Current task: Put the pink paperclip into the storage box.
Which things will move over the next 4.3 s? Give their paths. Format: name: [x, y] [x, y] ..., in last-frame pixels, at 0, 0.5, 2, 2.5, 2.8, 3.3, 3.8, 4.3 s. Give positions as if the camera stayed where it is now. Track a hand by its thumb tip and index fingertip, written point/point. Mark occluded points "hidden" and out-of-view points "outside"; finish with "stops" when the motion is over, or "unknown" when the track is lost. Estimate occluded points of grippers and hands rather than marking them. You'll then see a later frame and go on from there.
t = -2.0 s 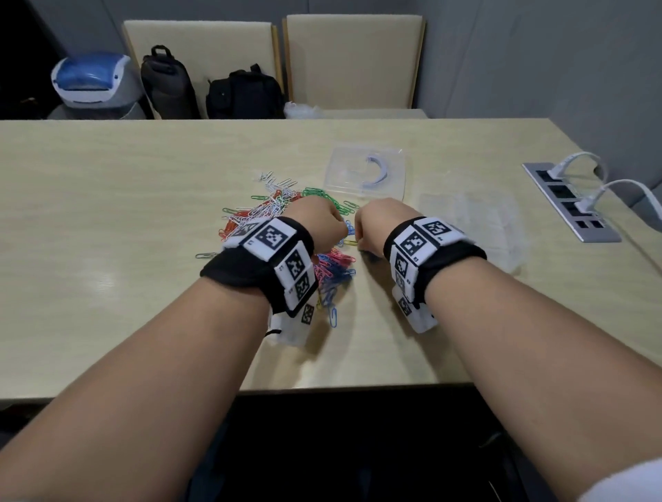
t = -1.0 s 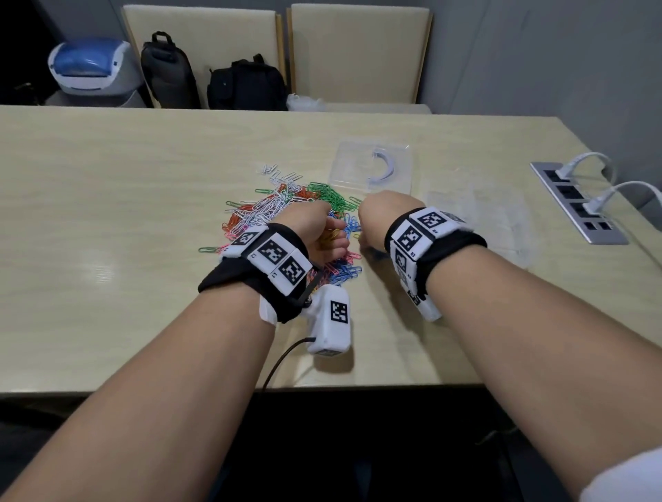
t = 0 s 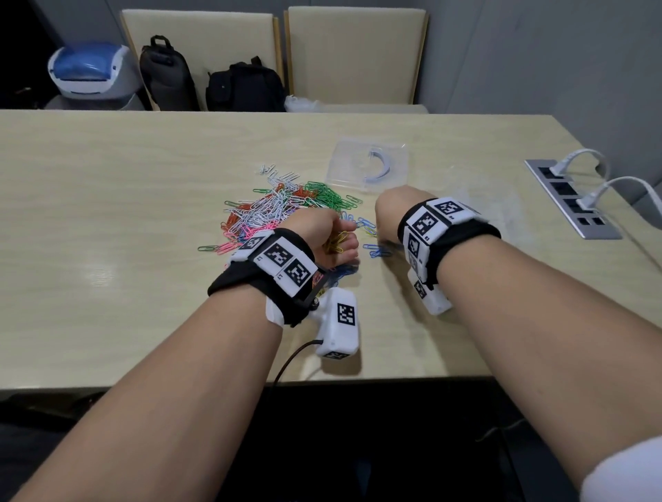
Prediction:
bunch of yellow paperclips: [335, 243] [334, 238] [280, 274] [276, 271] [269, 268] [272, 272] [257, 268] [265, 269]
left hand: [338, 224]/[355, 229] [331, 218]/[349, 224] [283, 252]/[299, 260] [274, 243]/[293, 256] [269, 239]/[286, 251] [270, 242]/[286, 254] [258, 244]/[272, 252] [266, 253]/[280, 254]
right hand: [391, 256]/[396, 236] [363, 211]/[366, 217] [327, 283]/[337, 280] [302, 252]/[315, 260] [314, 268]/[325, 269] [297, 251]/[319, 258] [320, 255]/[309, 254] [336, 251]/[337, 259]

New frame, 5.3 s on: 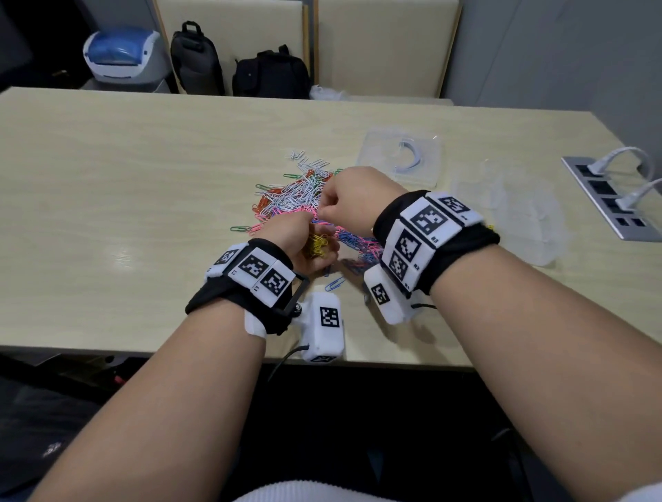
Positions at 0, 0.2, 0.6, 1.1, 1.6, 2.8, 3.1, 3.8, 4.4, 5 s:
left hand: [316, 221]/[330, 230] [311, 220]/[331, 231] [314, 222]/[332, 234] [312, 215]/[333, 229] [323, 210]/[337, 220] [328, 227]/[345, 231] stops
right hand: [325, 203]/[331, 215] [369, 221]/[355, 227] [363, 217]/[360, 222] [360, 212]/[371, 218] [328, 217]/[341, 220] [386, 229]/[390, 229] [370, 220]/[373, 226] [368, 214]/[357, 214] [359, 216]/[366, 215] [364, 201]/[379, 209]

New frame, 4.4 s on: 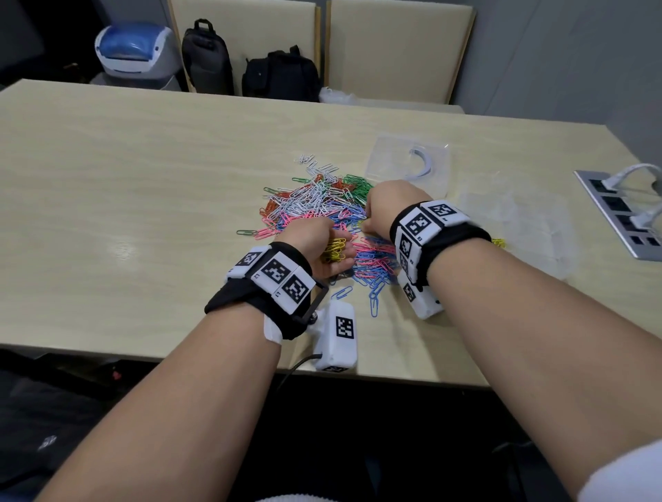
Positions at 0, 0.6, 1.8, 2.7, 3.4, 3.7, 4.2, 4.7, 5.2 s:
bunch of yellow paperclips: [335, 249] [337, 250] [334, 248] [335, 244] [285, 228] [273, 220] [458, 228] [466, 235] [474, 242]
left hand: [332, 225]/[353, 236] [331, 224]/[353, 236] [330, 225]/[353, 237] [330, 221]/[352, 232] [278, 205]/[300, 213] [267, 196]/[283, 204] [463, 205]/[466, 214] [496, 218]/[493, 230] [413, 198]/[423, 206]
right hand: [368, 224]/[374, 222] [373, 210]/[388, 217] [369, 234]/[382, 230] [382, 232]/[393, 226] [359, 199]/[366, 208] [402, 185]/[405, 193] [552, 244]/[553, 249] [537, 255]/[540, 253] [507, 217]/[507, 205]

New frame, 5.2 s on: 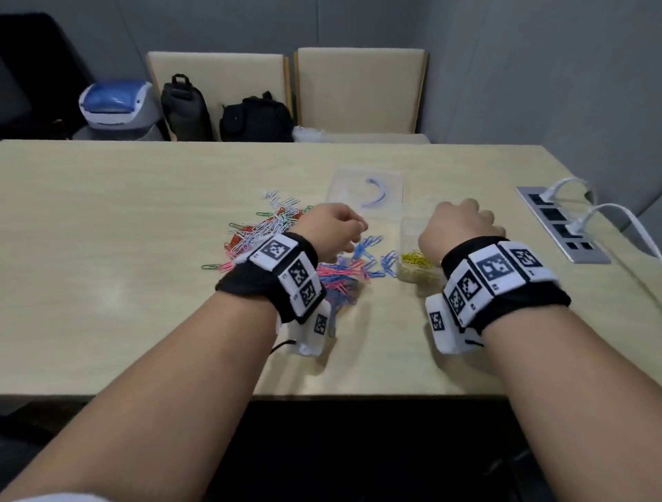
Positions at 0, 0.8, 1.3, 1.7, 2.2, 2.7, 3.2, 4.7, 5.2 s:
bunch of pink paperclips: [259, 266] [259, 266] [233, 263] [238, 270] [250, 280] [239, 280] [236, 284] [212, 284] [202, 281]
left hand: [357, 224]/[368, 230] [259, 234]/[264, 230] [260, 235]/[269, 255] [255, 243]/[270, 256] [262, 248]/[280, 266] [253, 262]/[267, 265] [249, 256]/[265, 265] [219, 261]/[239, 266] [209, 264]/[227, 264]
right hand: [444, 235]/[446, 223] [295, 258]/[319, 257] [298, 239]/[298, 243] [309, 243]/[315, 252] [306, 252]/[307, 256] [301, 262]/[313, 266] [282, 241]/[289, 249] [260, 262]/[274, 270] [258, 263]/[262, 267]

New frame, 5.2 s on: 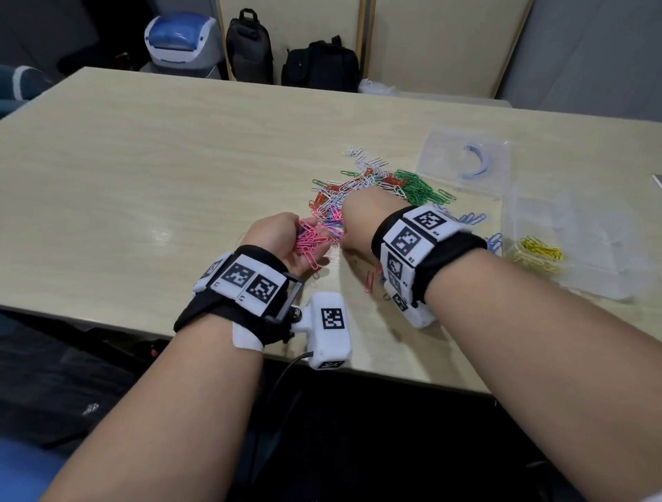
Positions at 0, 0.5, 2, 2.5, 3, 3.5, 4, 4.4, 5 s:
bunch of pink paperclips: [310, 241] [313, 241] [291, 236] [302, 235] [288, 225] [281, 225] [339, 236] [356, 237] [356, 215]
left hand: [298, 221]/[318, 224] [302, 214]/[316, 222] [278, 209]/[300, 216] [287, 208]/[309, 215] [272, 203]/[295, 205] [265, 200]/[291, 206] [318, 204]/[347, 218] [342, 193]/[369, 218] [348, 172]/[372, 188]
right hand: [351, 227]/[361, 233] [310, 215]/[319, 221] [355, 235]/[362, 243] [344, 202]/[343, 211] [315, 216]/[312, 218] [319, 204]/[327, 211] [351, 196]/[336, 204] [353, 206]/[358, 215] [368, 178]/[349, 183]

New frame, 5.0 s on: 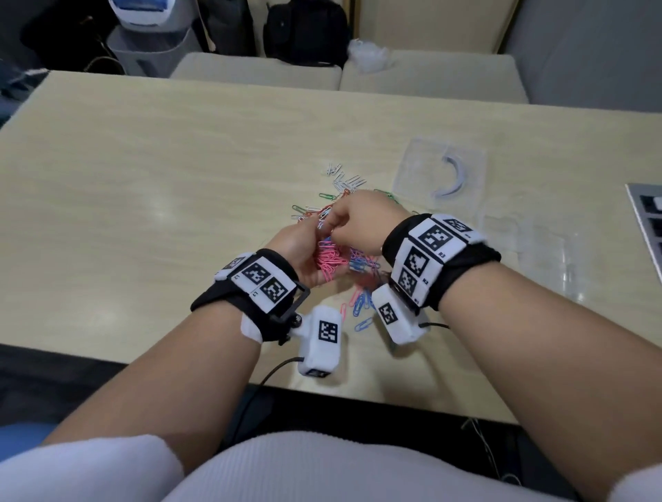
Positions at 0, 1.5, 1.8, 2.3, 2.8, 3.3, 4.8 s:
bunch of pink paperclips: [329, 258] [318, 270] [319, 271] [295, 263] [299, 273] [293, 268] [267, 265]
left hand: [320, 216]/[342, 232] [322, 239]/[338, 254] [326, 251]/[337, 257] [304, 239]/[311, 250] [313, 245]/[318, 262] [303, 235]/[314, 257] [276, 236]/[284, 252]
right hand: [336, 232]/[319, 235] [357, 261]/[360, 263] [330, 261]/[326, 261] [354, 288]/[355, 287] [329, 286]/[323, 285] [326, 278]/[331, 279] [304, 265]/[302, 260]

